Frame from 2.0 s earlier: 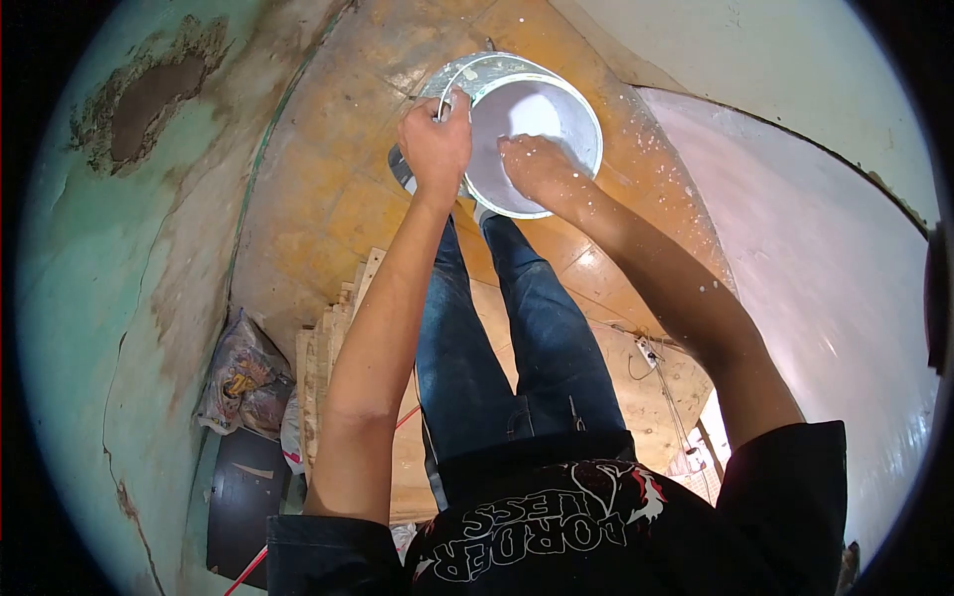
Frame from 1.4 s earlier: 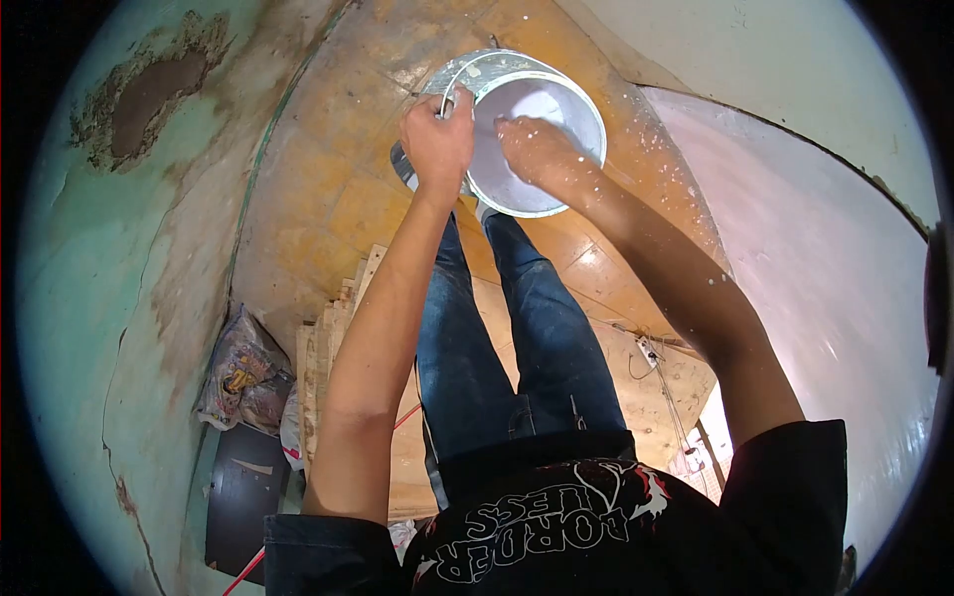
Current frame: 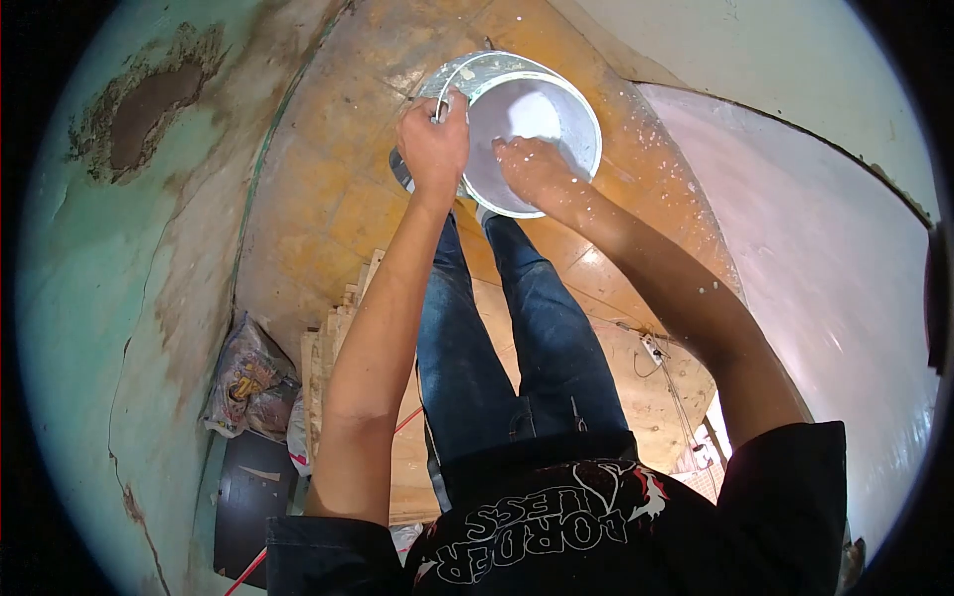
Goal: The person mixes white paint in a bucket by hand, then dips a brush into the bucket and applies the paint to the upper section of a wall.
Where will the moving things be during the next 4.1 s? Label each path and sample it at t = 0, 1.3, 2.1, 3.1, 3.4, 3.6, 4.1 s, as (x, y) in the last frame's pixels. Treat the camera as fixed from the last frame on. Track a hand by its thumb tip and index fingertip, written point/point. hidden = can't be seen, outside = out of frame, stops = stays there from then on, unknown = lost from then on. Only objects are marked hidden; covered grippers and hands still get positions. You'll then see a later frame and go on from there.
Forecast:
wide paintbrush: hidden (554, 155) (552, 150) (556, 170) (580, 190) (582, 197) (580, 208)
left hand: (453, 91)/(448, 116) (453, 93)/(448, 117) (454, 91)/(448, 118) (452, 89)/(448, 116) (453, 90)/(451, 117) (454, 89)/(449, 115) (465, 77)/(458, 83)
right hand: (513, 158)/(504, 149) (506, 173)/(504, 167) (510, 174)/(510, 169) (583, 206)/(590, 198) (598, 241)/(611, 235) (583, 246)/(595, 237) (578, 254)/(588, 253)

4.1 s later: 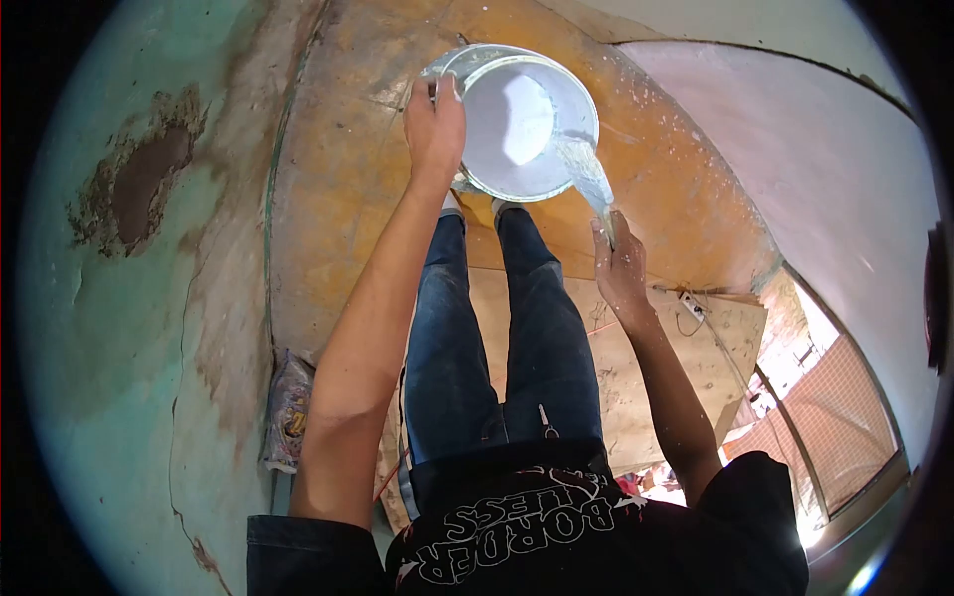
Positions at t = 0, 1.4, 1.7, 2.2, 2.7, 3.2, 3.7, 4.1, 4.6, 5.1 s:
wide paintbrush: (590, 179) (564, 197) (566, 192) (574, 184) (572, 185) (571, 187) (569, 192) (566, 199) (553, 202) (550, 204)
right hand: (598, 225)/(608, 222) (576, 239)/(586, 234) (576, 238)/(586, 233) (582, 232)/(590, 225) (580, 233)/(591, 225) (577, 233)/(589, 228) (576, 238)/(586, 234) (571, 243)/(581, 236) (564, 246)/(574, 242) (561, 245)/(571, 241)

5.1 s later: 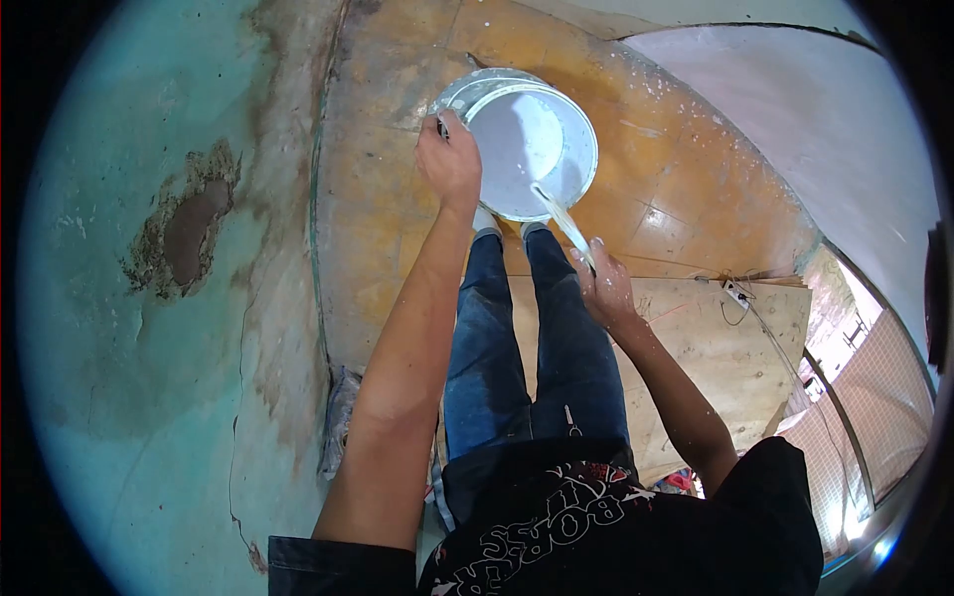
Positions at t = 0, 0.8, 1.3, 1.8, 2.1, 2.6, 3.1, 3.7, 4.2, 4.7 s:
white paint bucket: (529, 150) (529, 151) (529, 152) (526, 152) (527, 152) (528, 150) (528, 151) (527, 152) (511, 173) (299, 281)
wide paintbrush: (562, 219) (564, 216) (573, 219) (557, 217) (558, 219) (564, 217) (568, 214) (572, 214) (784, 255) (869, 492)
left hand: (444, 110)/(442, 119) (445, 112)/(445, 122) (442, 110)/(442, 121) (443, 110)/(444, 122) (445, 110)/(445, 120) (443, 112)/(443, 121) (443, 111)/(443, 120) (446, 112)/(444, 122) (504, 195)/(489, 175) (286, 242)/(291, 251)
right hand: (575, 257)/(586, 251) (576, 257)/(588, 252) (579, 255)/(591, 256) (585, 254)/(595, 238) (588, 253)/(597, 236) (588, 256)/(596, 247) (585, 257)/(593, 251) (585, 255)/(593, 249) (758, 331)/(733, 346) (838, 511)/(826, 501)

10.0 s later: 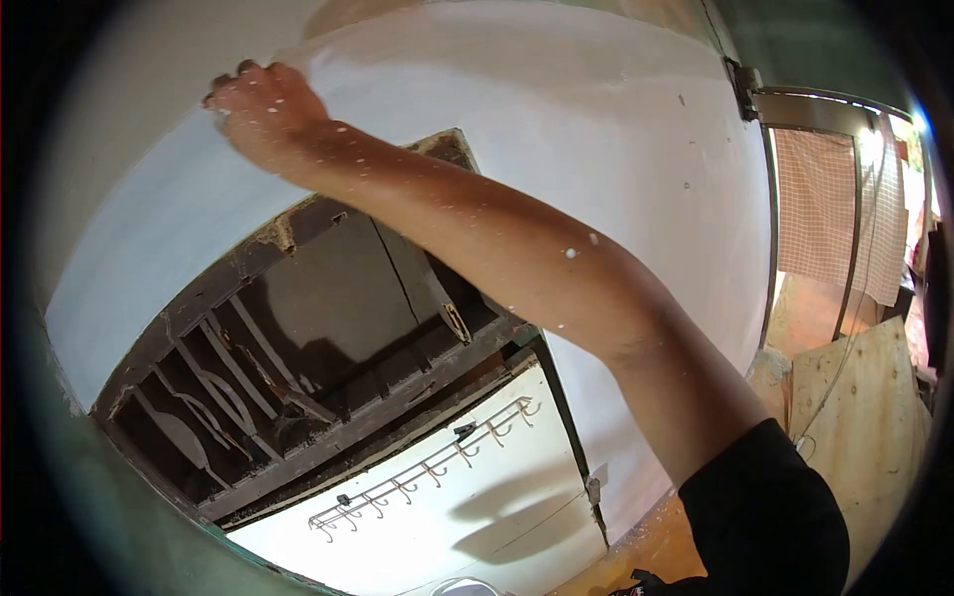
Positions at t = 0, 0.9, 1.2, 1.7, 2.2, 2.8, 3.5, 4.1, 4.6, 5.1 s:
white paint bucket: hidden outside outside outside outside outside outside outside (550, 568) (566, 577)
wide paintbrush: hidden hidden hidden (509, 70) (515, 79) (522, 91) (200, 260) (691, 455) (670, 509) (675, 498)

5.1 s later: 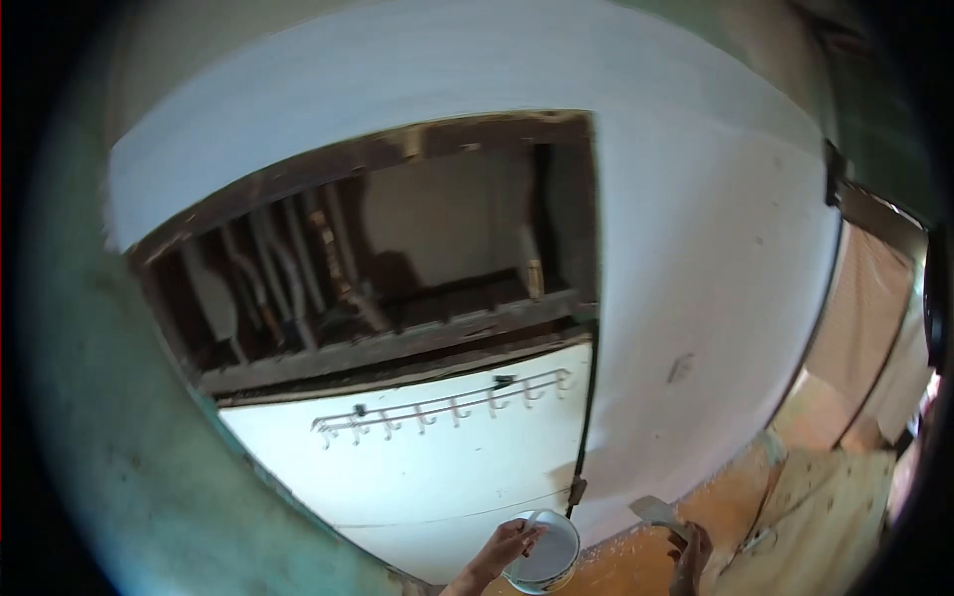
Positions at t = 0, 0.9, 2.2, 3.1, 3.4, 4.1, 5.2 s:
white paint bucket: (541, 553) (482, 544) (661, 565) outside outside outside (714, 588)
wide paintbrush: (659, 516) (584, 510) (696, 565) outside outside outside (755, 591)
left hand: (544, 528)/(538, 538) (513, 534)/(508, 541) (644, 557)/(650, 553) (453, 582)/(458, 581) outside outside (612, 528)/(613, 532)
right hand: (691, 524)/(686, 525) (565, 521)/(558, 532) (677, 570)/(666, 571) outside outside outside (745, 592)/(738, 594)

